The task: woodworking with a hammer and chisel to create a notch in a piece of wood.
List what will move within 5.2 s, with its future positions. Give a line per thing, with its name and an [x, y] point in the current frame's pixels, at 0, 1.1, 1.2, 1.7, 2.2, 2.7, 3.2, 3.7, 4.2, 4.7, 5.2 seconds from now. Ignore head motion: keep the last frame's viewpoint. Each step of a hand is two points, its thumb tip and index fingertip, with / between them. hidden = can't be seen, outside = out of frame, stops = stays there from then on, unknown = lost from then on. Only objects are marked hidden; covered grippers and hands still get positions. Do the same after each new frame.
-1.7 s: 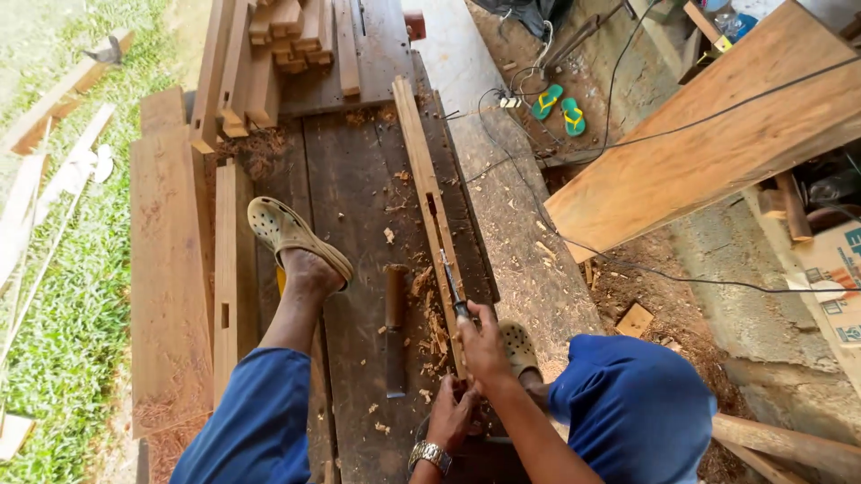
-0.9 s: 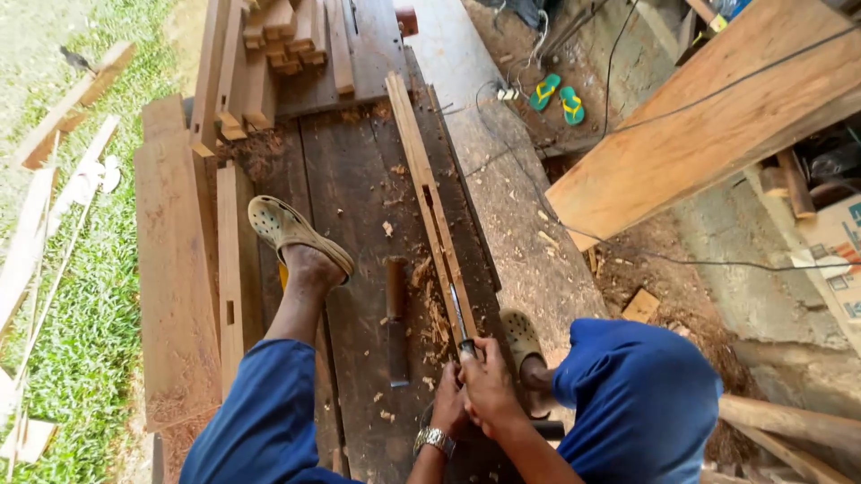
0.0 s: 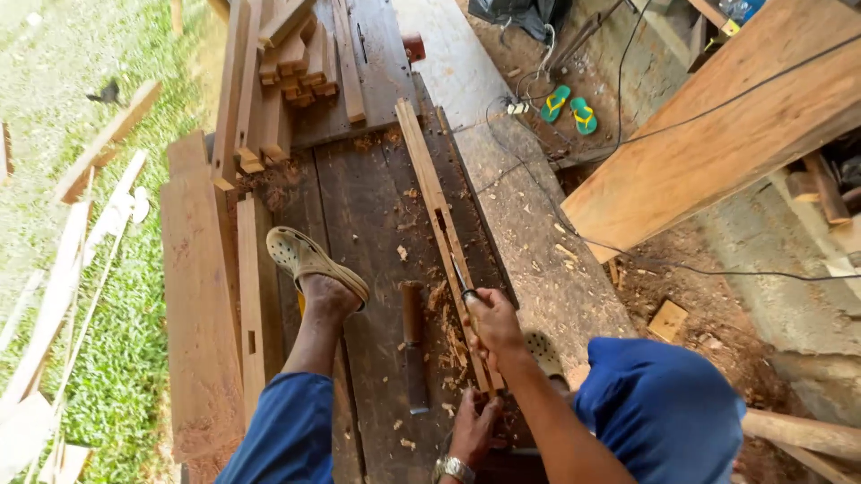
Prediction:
grooved wooden rail with mortise: [448, 245] [455, 250] [455, 250] [455, 250] [455, 250] [457, 255] [466, 255] [475, 274] [448, 281] [436, 280] [449, 298]
screwdriver with yellow and black handle: [470, 294] [579, 310] [628, 301] [717, 272] [711, 262] [712, 267] [716, 276] [722, 276] [707, 274] [676, 272] [665, 271]
left hand: [495, 404]/[485, 401] [517, 459]/[523, 421] [517, 473]/[525, 423] [427, 203]/[414, 190] [412, 281]/[414, 274] [503, 339]/[450, 308] [518, 342]/[468, 305] [492, 323]/[489, 313] [442, 322]/[480, 307] [430, 325]/[473, 316] [453, 339]/[476, 327]
right hand: [468, 308]/[471, 301] [587, 329]/[583, 320] [639, 324]/[629, 309] [719, 309]/[707, 287] [724, 298]/[704, 275] [722, 295]/[709, 283] [723, 299]/[715, 302] [727, 297]/[718, 299] [712, 296]/[703, 293] [681, 294]/[674, 283] [665, 296]/[653, 290]

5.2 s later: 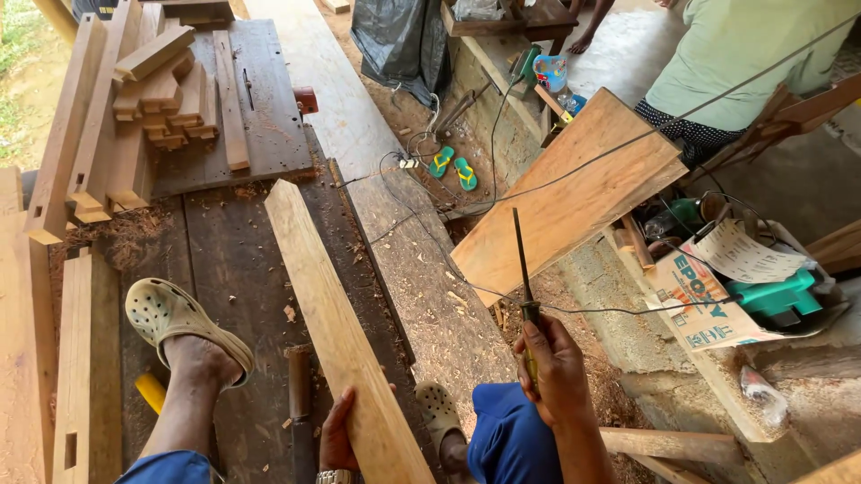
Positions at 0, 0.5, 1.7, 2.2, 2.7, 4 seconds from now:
grooved wooden rail with mortise: [343, 343] [334, 344] [283, 253] [235, 94] [423, 267] [354, 326]
screwdriver with yellow and black handle: [529, 305] [534, 307] [553, 307] [564, 307] [630, 331] [608, 330]
left hand: [346, 387]/[372, 371] [329, 385]/[361, 380] [353, 375]/[337, 339] [252, 68]/[178, 8] [419, 281]/[435, 255] [408, 390]/[346, 364]
right hand: [530, 328]/[522, 322] [536, 325]/[522, 319] [553, 325]/[545, 324] [562, 326]/[551, 315] [633, 339]/[606, 331] [618, 344]/[595, 351]

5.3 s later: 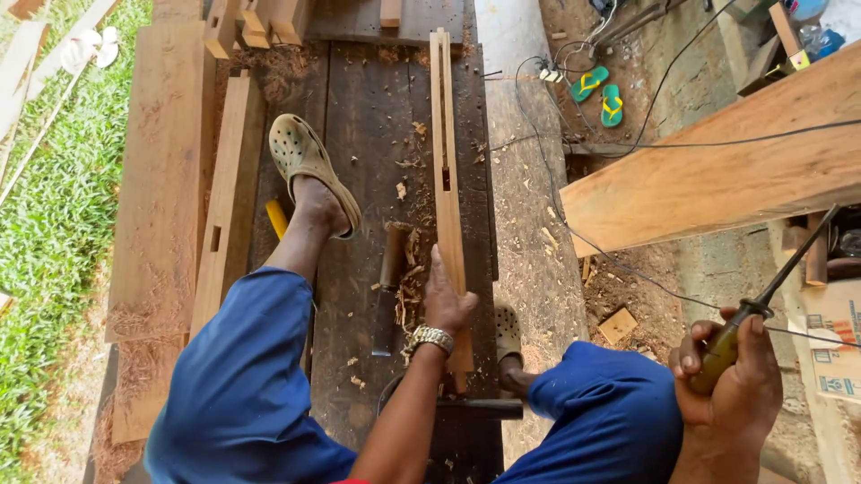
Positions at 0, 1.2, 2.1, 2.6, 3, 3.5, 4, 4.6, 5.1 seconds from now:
screwdriver with yellow and black handle: [756, 307] [751, 293] [614, 358] [454, 384] [449, 401] [407, 400] [360, 316] [423, 233] [423, 233]
wooden-handled chisel: [389, 288] [389, 288] [389, 288] [389, 288] [389, 288] [389, 288] [389, 288] [399, 266] [384, 289]
left hand: [469, 292]/[431, 237] [463, 296]/[433, 238] [439, 291]/[435, 283] [500, 444]/[508, 423] [480, 467]/[514, 420] [414, 402]/[425, 374] [375, 336]/[367, 301] [403, 261]/[393, 233] [390, 291]/[371, 269]
right hand: [764, 321]/[731, 320] [746, 311]/[720, 311] [598, 381]/[612, 355] [477, 435]/[492, 400] [487, 438]/[505, 393] [537, 424]/[540, 392] [446, 455]/[454, 416] [455, 439]/[464, 397] [468, 431]/[464, 409]

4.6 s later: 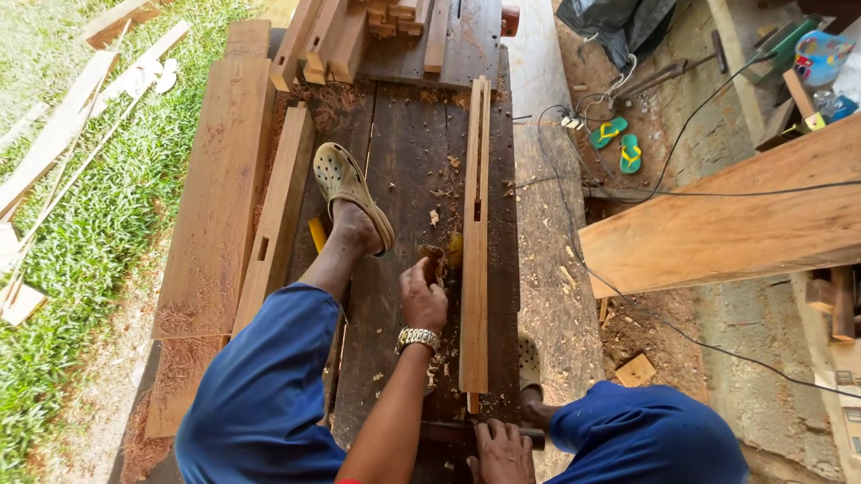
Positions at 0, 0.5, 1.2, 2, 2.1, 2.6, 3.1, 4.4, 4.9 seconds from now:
wooden-handled chisel: [426, 289] [410, 312] [395, 318] [427, 359] [422, 347] [410, 303] [468, 212] [462, 173] [465, 180]
claw hammer: [464, 434] [468, 466] outside outside outside outside [680, 398] [543, 349] [541, 341]
left hand: [432, 284]/[424, 257] [417, 311]/[401, 289] [415, 314]/[409, 261] [451, 349]/[454, 305] [452, 339]/[456, 302] [441, 293]/[444, 267] [491, 205]/[485, 190] [486, 166]/[479, 167] [490, 174]/[479, 182]
right hand: [470, 464]/[480, 422] [484, 456]/[481, 434] outside/[541, 448] outside outside/[602, 478] outside [611, 427]/[613, 411] [526, 411]/[545, 399] [521, 406]/[539, 395]

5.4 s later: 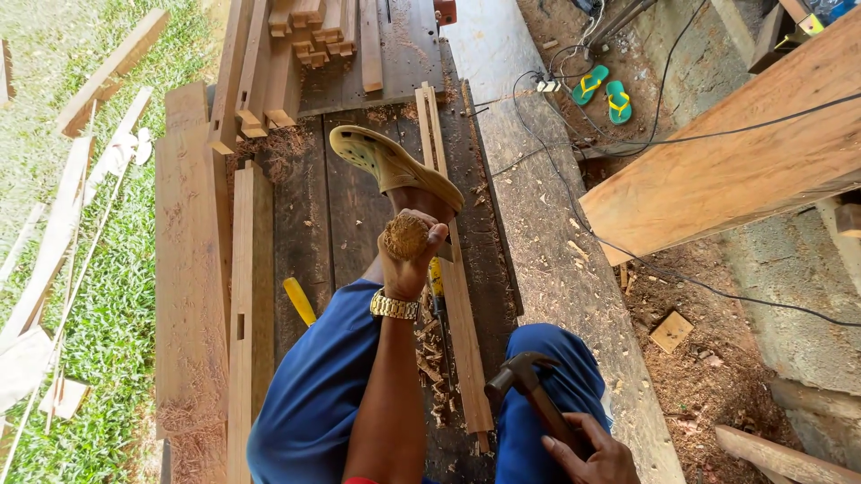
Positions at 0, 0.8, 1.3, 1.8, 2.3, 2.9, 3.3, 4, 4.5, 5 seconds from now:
wooden-handled chisel: [418, 242] [419, 238] [423, 230] [426, 227] [431, 222] [438, 223] [435, 227] [436, 226] [436, 226] [434, 219]
claw hammer: [541, 401] [541, 402] [542, 401] [540, 401] [556, 344] [487, 229] [469, 233] [471, 233] [471, 233] [501, 255]
left hand: [443, 226]/[434, 230] [442, 219]/[436, 224] [445, 211]/[443, 217] [452, 212]/[447, 214] [463, 216]/[452, 221] [471, 217]/[455, 204] stops
right hand: [546, 439]/[562, 420] [546, 439]/[562, 422] [549, 438]/[563, 421] [547, 437]/[561, 420] [556, 400]/[574, 358] [505, 290]/[517, 223] [492, 290]/[485, 229] [492, 293]/[484, 229] [489, 294]/[485, 233] [508, 314]/[518, 259]

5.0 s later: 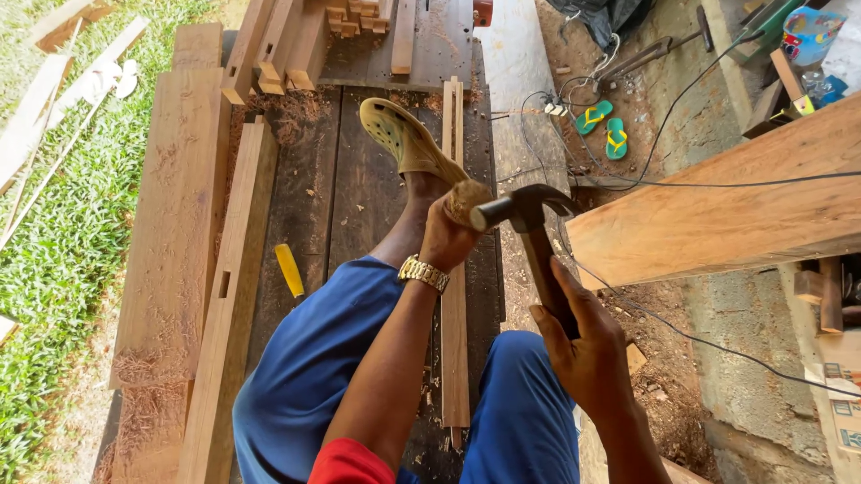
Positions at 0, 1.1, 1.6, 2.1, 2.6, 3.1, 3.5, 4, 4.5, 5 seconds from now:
wooden-handled chisel: [463, 208] [454, 227] [452, 237] [454, 221] [451, 234] [455, 239] [454, 231] [454, 251] stops
claw hammer: [538, 253] [557, 253] [501, 254] [518, 260] [537, 272] [573, 271] [517, 282] [563, 294] [503, 291] [536, 299]
left hand: [494, 214]/[483, 198] [486, 236]/[477, 223] [484, 242]/[479, 220] [482, 228]/[475, 212] [484, 245]/[475, 231] [490, 253]/[480, 235] [489, 249]/[481, 235] [488, 261]/[480, 244] [486, 268]/[478, 251] [487, 266]/[476, 252]
right hand: [534, 309]/[555, 259] [550, 326]/[582, 266] [514, 320]/[520, 258] [523, 328]/[536, 271] [540, 344]/[558, 287] [547, 336]/[586, 293] [524, 350]/[536, 292] [559, 363]/[587, 303] [516, 358]/[519, 300] [543, 374]/[560, 313]

